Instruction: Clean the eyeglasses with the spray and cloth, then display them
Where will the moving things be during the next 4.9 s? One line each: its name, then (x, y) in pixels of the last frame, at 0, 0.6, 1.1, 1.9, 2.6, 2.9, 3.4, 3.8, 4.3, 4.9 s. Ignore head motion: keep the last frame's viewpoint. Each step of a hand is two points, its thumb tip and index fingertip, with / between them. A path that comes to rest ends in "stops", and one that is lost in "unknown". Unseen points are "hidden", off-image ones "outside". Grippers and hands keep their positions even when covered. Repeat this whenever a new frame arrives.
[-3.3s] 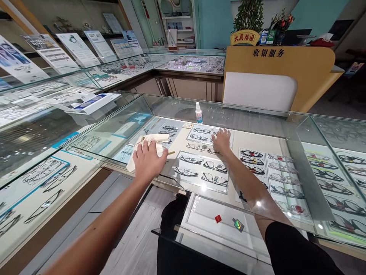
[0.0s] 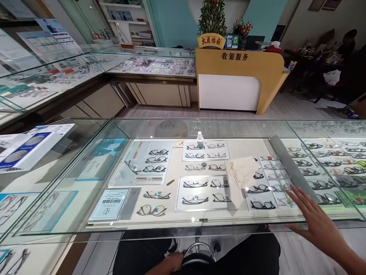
white display drawer with glass front: (146, 226) (146, 226) (141, 233) outside stops
black thin-rimmed eyeglasses (two pairs together): (195, 192) (195, 192) (195, 192) (195, 192) (195, 192) (203, 191) (196, 210) outside (172, 264) (195, 191)
right hand: (285, 218)/(287, 192) (290, 212)/(296, 192) (296, 214)/(302, 196) (287, 199)/(294, 191) (274, 196)/(304, 194) (274, 196)/(303, 193) (273, 195)/(301, 193) stops

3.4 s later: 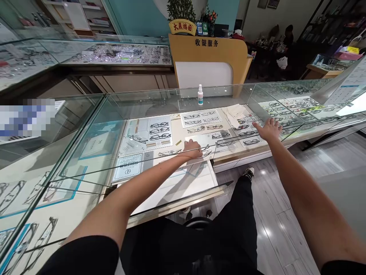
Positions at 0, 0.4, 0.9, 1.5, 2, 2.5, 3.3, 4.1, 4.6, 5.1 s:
black thin-rimmed eyeglasses (two pairs together): (204, 150) (203, 174) (203, 145) (204, 116) (205, 121) (205, 130) stops
left hand: (201, 153)/(199, 153) (200, 176)/(198, 179) (200, 144)/(197, 146) (206, 110)/(201, 110) (202, 116)/(198, 119) (202, 130)/(200, 134) (205, 125)/(199, 129) (206, 131)/(202, 133) (220, 165)/(204, 169) unknown

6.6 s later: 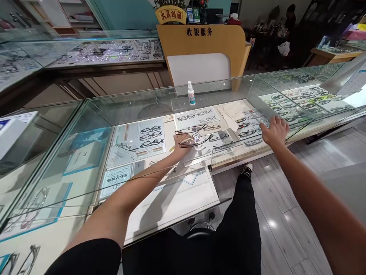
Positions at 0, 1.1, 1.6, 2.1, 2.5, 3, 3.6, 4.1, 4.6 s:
light metal-rimmed eyeglasses (two pairs together): (186, 137) (205, 176) (190, 94) (188, 103) (187, 109) (193, 116) (194, 122) (193, 119) (191, 124)
left hand: (193, 145)/(193, 145) (214, 177)/(205, 181) (193, 104)/(187, 105) unknown

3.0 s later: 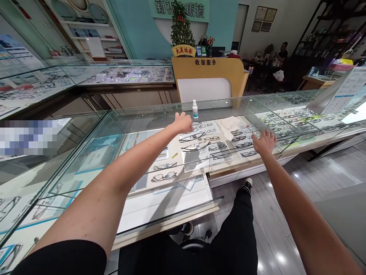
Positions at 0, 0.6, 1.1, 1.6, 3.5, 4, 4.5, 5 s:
light metal-rimmed eyeglasses (two pairs together): (195, 127) (196, 132) (195, 130) (193, 134) stops
thin wire-frame eyeglasses: hidden hidden hidden hidden hidden hidden (149, 192) (184, 118)
left hand: (193, 131)/(190, 132) (193, 131)/(191, 132) (195, 128)/(191, 129) (190, 123)/(188, 126) (122, 140)/(110, 136) (123, 139)/(111, 135) stops

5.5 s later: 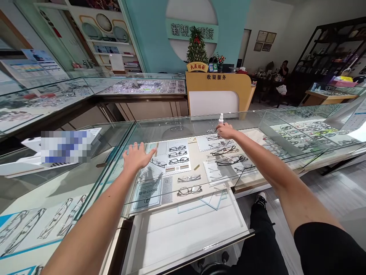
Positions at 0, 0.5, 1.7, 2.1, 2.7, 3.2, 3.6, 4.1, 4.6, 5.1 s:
brown metal-rimmed eyeglasses (two pairs together): (189, 185) (189, 185) (186, 186) (186, 186) (185, 230) (188, 167) (191, 166) (192, 166) (194, 167) (196, 167)
right hand: (218, 133)/(215, 135) (218, 132)/(218, 139) (191, 194)/(194, 187) (193, 190)/(193, 187) (199, 231)/(198, 226) (197, 170)/(198, 169) (199, 168)/(199, 167) (200, 168)/(198, 166) (200, 169)/(199, 169) (177, 233)/(179, 233)

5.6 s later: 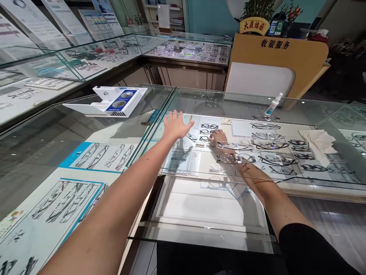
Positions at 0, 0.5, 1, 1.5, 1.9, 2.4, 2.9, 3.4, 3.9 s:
black round eyeglasses (two pairs together): (208, 135) (207, 135) (207, 132) (203, 161) (204, 219) (227, 123) (225, 128) stops
right hand: (210, 139)/(210, 140) (210, 138)/(210, 138) (210, 136)/(209, 136) (207, 169)/(208, 174) (217, 231)/(220, 228) (232, 128)/(232, 129) (231, 134)/(231, 134) (232, 133)/(231, 135) (232, 134)/(233, 136)

